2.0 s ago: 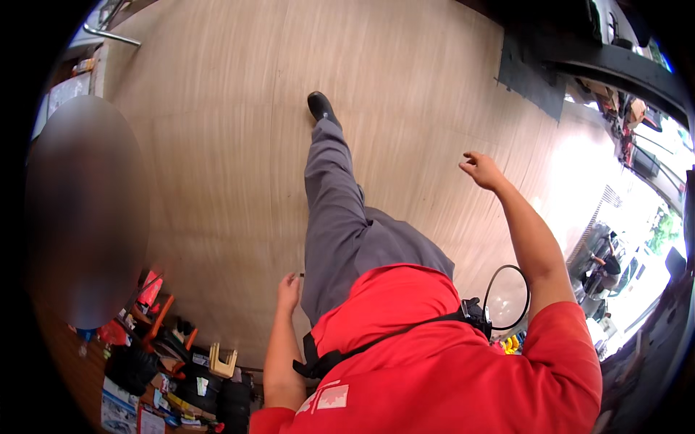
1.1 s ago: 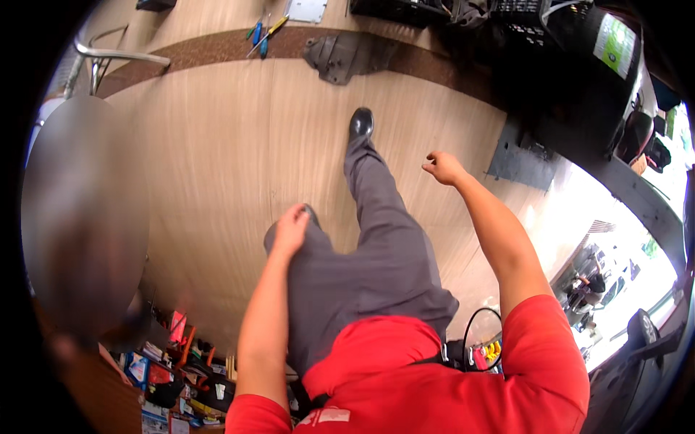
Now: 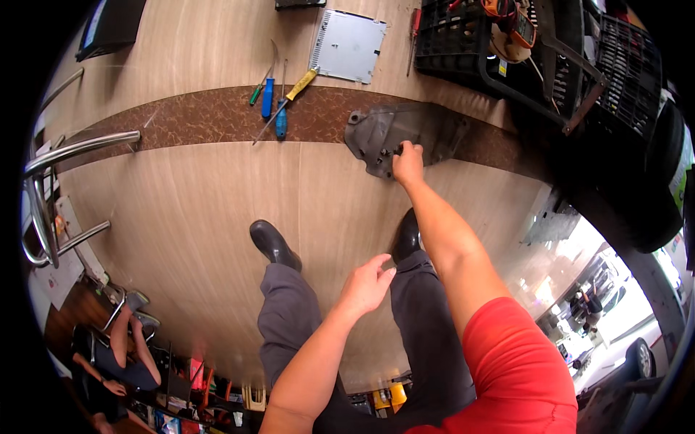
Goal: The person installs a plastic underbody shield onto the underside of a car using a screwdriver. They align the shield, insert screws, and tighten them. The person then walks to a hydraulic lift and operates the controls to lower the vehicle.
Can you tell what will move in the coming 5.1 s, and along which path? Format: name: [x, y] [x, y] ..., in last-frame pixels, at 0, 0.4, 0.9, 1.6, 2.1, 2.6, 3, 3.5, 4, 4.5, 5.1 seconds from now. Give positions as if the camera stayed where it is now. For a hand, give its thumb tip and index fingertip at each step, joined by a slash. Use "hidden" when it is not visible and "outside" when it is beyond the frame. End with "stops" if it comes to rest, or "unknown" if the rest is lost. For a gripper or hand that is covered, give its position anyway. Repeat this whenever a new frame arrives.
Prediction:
dark gray plastic underbody shield: [406, 133] [406, 133] [406, 133] [406, 133] [406, 133] [406, 133] [406, 133] [403, 136] [417, 137] [337, 147] [198, 153]
yellow-handled screwdriver: [290, 98] [290, 98] [290, 98] [290, 98] [290, 98] [290, 98] [290, 98] [290, 98] [290, 98] [290, 98] [312, 97]
handful of small dark screws: [389, 154] [395, 152] [385, 151] [353, 256] [353, 254] [349, 247] [335, 249] [344, 259] hidden hidden hidden
left hand: [392, 270]/[386, 256] [393, 266]/[388, 253] [390, 262]/[385, 250] [344, 233]/[357, 245] [345, 233]/[358, 244] [336, 227]/[354, 235] [321, 223]/[339, 234] [338, 231]/[349, 249] [354, 235]/[361, 235] [311, 234]/[312, 257] [212, 235]/[230, 250]
right hand: [396, 155]/[402, 144] [402, 153]/[404, 147] [388, 153]/[389, 144] [382, 181]/[385, 173] [381, 160]/[386, 150] [385, 163]/[388, 155] [350, 264]/[344, 247] [400, 172]/[392, 179] [425, 181]/[424, 184] [386, 214]/[374, 203] [310, 94]/[314, 89]

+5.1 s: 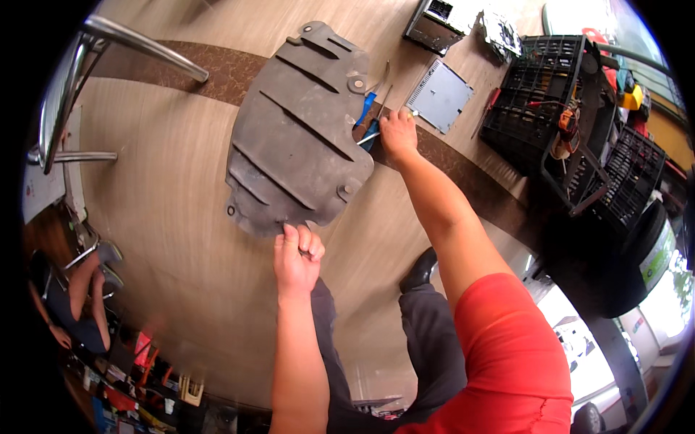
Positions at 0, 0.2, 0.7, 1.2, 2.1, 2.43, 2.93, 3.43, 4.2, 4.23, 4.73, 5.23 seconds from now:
dark gray plastic underbody shield: [299, 136] [273, 150] outside hidden hidden hidden hidden hidden hidden hidden hidden hidden
yellow-handled screwdriver: [387, 129] [399, 184] [518, 419] hidden hidden hidden hidden hidden hidden hidden hidden hidden
left hand: [282, 222]/[297, 244] [268, 239]/[279, 257] outside outside outside unknown
right hand: [383, 125]/[385, 122] [408, 184]/[408, 179] [517, 350]/[498, 327] unknown

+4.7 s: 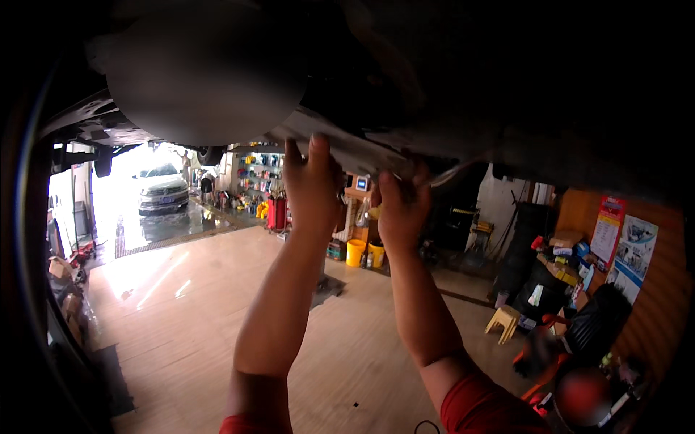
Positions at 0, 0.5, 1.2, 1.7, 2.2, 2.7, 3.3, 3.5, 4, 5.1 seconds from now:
dark gray plastic underbody shield: [337, 141] [324, 167] [251, 147] [391, 108] [392, 104] [404, 101] [369, 74] [367, 65] [385, 97] [361, 140]
yellow-handled screwdriver: [426, 184] [421, 188] [478, 197] [544, 209] [574, 198] [606, 216] [577, 179] [583, 147] [579, 171] [534, 209]
left hand: [316, 133]/[327, 151] [339, 184]/[342, 188] [388, 153]/[364, 148] [349, 106]/[359, 122] [358, 110]/[366, 131] [377, 105]/[394, 135] [347, 96]/[376, 127] [347, 96]/[377, 128] [353, 135]/[373, 160] [329, 143]/[344, 162]
right hand: [384, 177]/[399, 158] [384, 188]/[400, 184] [304, 155]/[301, 137] [488, 154]/[544, 134] [524, 116]/[566, 111] [561, 116]/[601, 110] [473, 41]/[541, 12] [481, 28]/[539, 1] [514, 90]/[531, 82] [473, 162]/[495, 154]

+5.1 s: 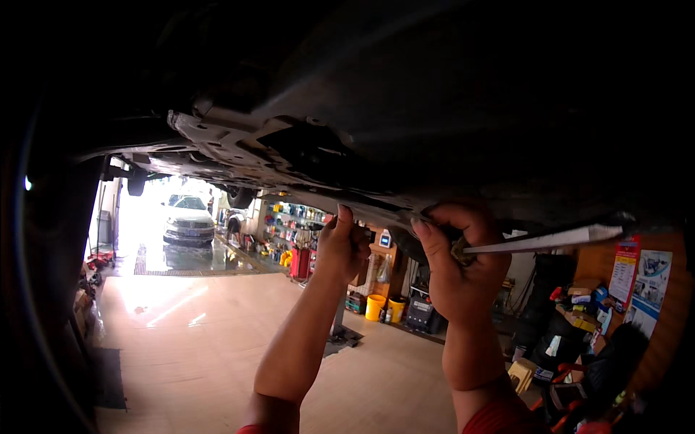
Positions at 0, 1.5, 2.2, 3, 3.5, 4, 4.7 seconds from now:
dark gray plastic underbody shield: [364, 206] [311, 161] [299, 166] [310, 275] [328, 212] [315, 204] [305, 216]
yellow-handled screwdriver: [467, 252] [454, 269] [363, 220] [405, 336] [431, 255] [426, 235] [425, 257]
left hand: [345, 205]/[357, 220] [303, 163]/[322, 195] [280, 172]/[265, 165] [286, 283]/[292, 290] [326, 250]/[326, 248] [316, 237]/[303, 235] [308, 240]/[299, 229]
right hand: [422, 223]/[436, 217] [418, 248]/[426, 228] [359, 214]/[382, 190] [384, 325]/[386, 306] [405, 251]/[410, 248] [402, 232]/[405, 229] [406, 244]/[421, 231]

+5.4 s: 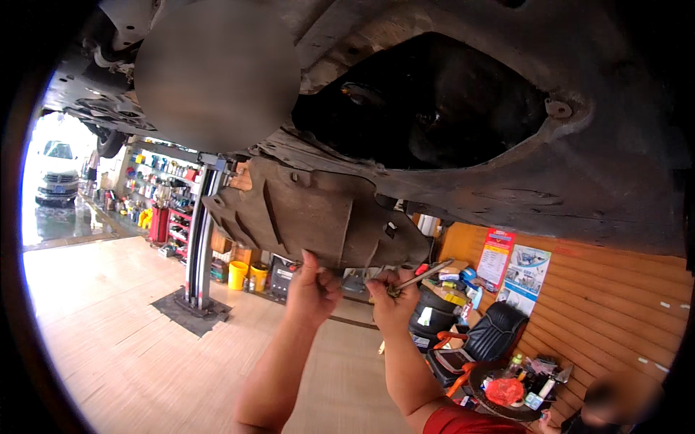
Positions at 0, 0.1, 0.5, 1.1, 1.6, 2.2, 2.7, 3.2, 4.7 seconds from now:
dark gray plastic underbody shield: [317, 217] [329, 214] [379, 207] [407, 152] [391, 137] [381, 132] [382, 142] [345, 269] [430, 210]
yellow-handled screwdriver: [395, 290] [408, 282] [484, 248] [510, 216] [493, 193] [481, 178] [486, 188] [445, 258] [475, 278]
left hand: [300, 250]/[316, 273] [315, 247]/[332, 270] [360, 248]/[359, 260] [389, 193]/[377, 202] [392, 175]/[381, 183] [389, 175]/[377, 183] [384, 180]/[374, 185] [299, 333]/[288, 326] [349, 252]/[359, 250]
right hand: [371, 281]/[383, 271] [380, 267]/[392, 267] [456, 224]/[467, 223] [481, 181]/[497, 180] [452, 157]/[473, 157] [436, 144]/[463, 139] [445, 168]/[470, 160] [411, 252]/[427, 247] [467, 252]/[475, 246]

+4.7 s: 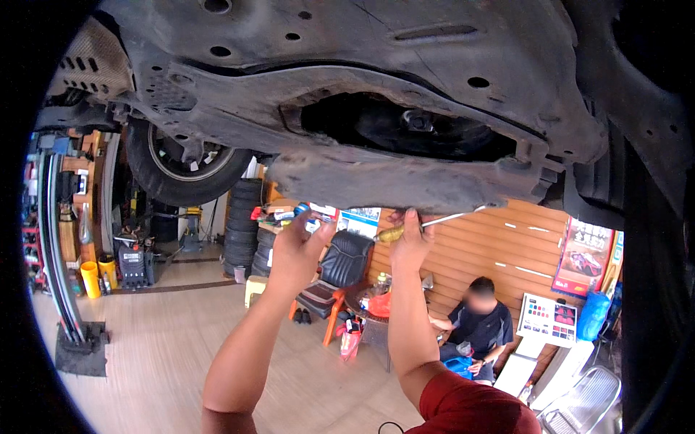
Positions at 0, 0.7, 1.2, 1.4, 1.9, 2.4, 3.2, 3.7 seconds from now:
dark gray plastic underbody shield: [386, 182] [394, 155] [398, 145] [398, 134] [400, 131] [403, 136] [410, 129] [403, 121]
yellow-handled screwdriver: [419, 227] [422, 197] [469, 199] [468, 193] [468, 188] [471, 193] [468, 187] [478, 173]
left hand: [330, 228]/[313, 221] [360, 141]/[354, 167] [376, 137]/[345, 148] [378, 139]/[331, 148] [379, 142]/[336, 142] [375, 145]/[357, 147] [365, 146]/[351, 140] [349, 156]/[334, 141]
right hand: [410, 210]/[414, 205] [416, 177]/[420, 173] [463, 169]/[483, 173] [462, 164]/[481, 170] [462, 160]/[483, 166] [462, 164]/[481, 171] [463, 162]/[469, 166] [464, 151]/[468, 159]

